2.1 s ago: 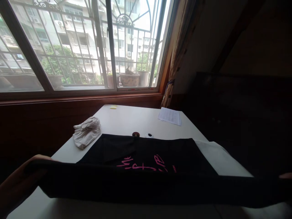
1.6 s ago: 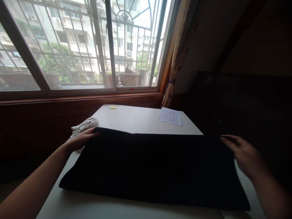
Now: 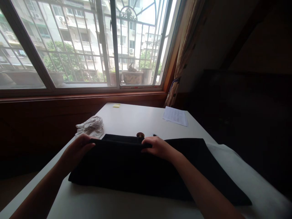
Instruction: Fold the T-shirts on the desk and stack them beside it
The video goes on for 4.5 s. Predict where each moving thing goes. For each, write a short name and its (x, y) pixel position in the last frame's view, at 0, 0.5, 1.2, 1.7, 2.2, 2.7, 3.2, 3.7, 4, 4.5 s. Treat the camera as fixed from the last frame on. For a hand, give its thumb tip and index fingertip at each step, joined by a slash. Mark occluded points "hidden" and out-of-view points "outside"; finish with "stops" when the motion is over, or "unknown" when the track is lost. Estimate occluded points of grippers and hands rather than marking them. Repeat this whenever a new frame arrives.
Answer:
left hand: (94, 144)/(92, 143) (87, 149)/(81, 146) (112, 131)/(110, 132) (114, 134)/(112, 134) (111, 135)/(110, 135) (109, 134)/(106, 129) (80, 163)/(81, 152) (76, 168)/(78, 158) (100, 151)/(103, 145) (121, 139)/(122, 138)
right hand: (143, 152)/(142, 147) (200, 152)/(199, 152) (200, 137)/(201, 135) (199, 140)/(199, 139) (205, 147)/(206, 145) (200, 139)/(204, 137) (233, 184)/(228, 172) (239, 191)/(237, 181) (223, 171)/(220, 164) (193, 142)/(190, 139)

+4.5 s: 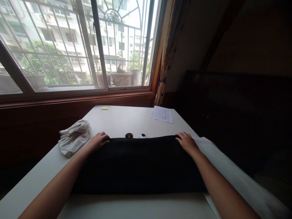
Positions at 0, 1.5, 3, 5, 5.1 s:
black T-shirt with pink print: (140, 164) (140, 163) (139, 164) (134, 196) (134, 196)
left hand: (109, 142)/(110, 140) (106, 138)/(105, 139) (113, 142)/(111, 140) (55, 190)/(63, 175) (67, 180)/(73, 168)
right hand: (177, 137)/(175, 135) (183, 134)/(183, 136) (157, 143)/(157, 137) (213, 183)/(215, 184) (207, 177)/(207, 175)

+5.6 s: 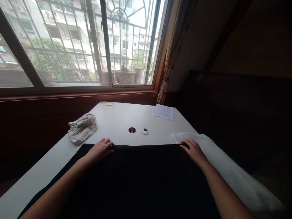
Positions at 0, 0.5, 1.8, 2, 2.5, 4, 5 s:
black T-shirt with pink print: (136, 181) (136, 175) (136, 171) (136, 171) (136, 171) (136, 171) (135, 173)
left hand: (113, 150)/(114, 148) (110, 145)/(111, 146) (107, 144)/(109, 145) (107, 144)/(109, 145) (107, 144)/(108, 145) (107, 145)/(109, 144) (109, 146)/(110, 144)
right hand: (182, 146)/(181, 143) (187, 144)/(186, 143) (188, 146)/(189, 151) (188, 146)/(189, 152) (186, 148)/(188, 153) (187, 151)/(187, 149) (192, 157)/(191, 160)

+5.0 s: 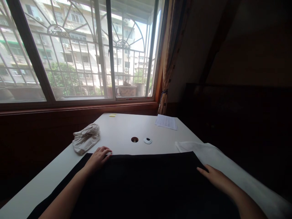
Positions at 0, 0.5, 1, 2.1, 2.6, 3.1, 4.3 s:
black T-shirt with pink print: (139, 186) (144, 190) (143, 190) (125, 193) (138, 187) (138, 184) (133, 182)
left hand: (111, 155)/(113, 153) (99, 160)/(102, 153) (95, 163)/(98, 154) (94, 163)/(99, 154) (98, 161)/(102, 157) (121, 162)/(121, 159) (112, 148)/(111, 145)
right hand: (199, 166)/(199, 170) (215, 162)/(212, 165) unknown

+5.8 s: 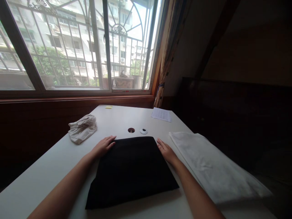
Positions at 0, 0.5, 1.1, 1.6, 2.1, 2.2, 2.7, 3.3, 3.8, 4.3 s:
black T-shirt with pink print: (131, 168) (131, 168) (130, 169) (137, 171) (137, 170) (139, 171) (143, 175) (154, 175) stops
left hand: (115, 143)/(116, 137) (111, 141)/(113, 137) (111, 142)/(115, 139) (116, 148)/(112, 151) (119, 153)/(121, 146) (119, 157)/(123, 148) (115, 172)/(126, 152) (126, 175)/(135, 170) (134, 154)/(129, 139) (145, 145)/(137, 133)
right hand: (158, 144)/(157, 139) (159, 152)/(158, 144) (168, 170)/(162, 151) (170, 152)/(171, 146) (171, 153)/(174, 144) (171, 148)/(176, 140) (167, 163)/(166, 147) (170, 155)/(171, 145) (172, 162)/(172, 148) (179, 180)/(175, 164)

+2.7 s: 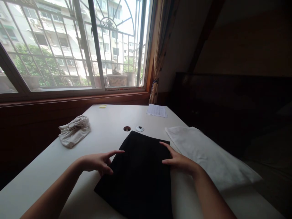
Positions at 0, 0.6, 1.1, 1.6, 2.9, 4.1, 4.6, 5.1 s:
black T-shirt with pink print: (141, 173) (152, 173) (152, 173) (152, 171) (205, 149) (213, 154) (206, 154) (209, 154)
left hand: (111, 174)/(122, 152) (122, 176)/(132, 169) (129, 154)/(124, 139) (140, 143)/(132, 132) (187, 145)/(170, 136) (212, 175)/(200, 161) (215, 202)/(218, 191) (157, 175)/(165, 173)
right hand: (163, 159)/(162, 143) (166, 151)/(168, 141) (169, 157)/(168, 143) (176, 174)/(172, 159) (233, 155)/(234, 153) unknown

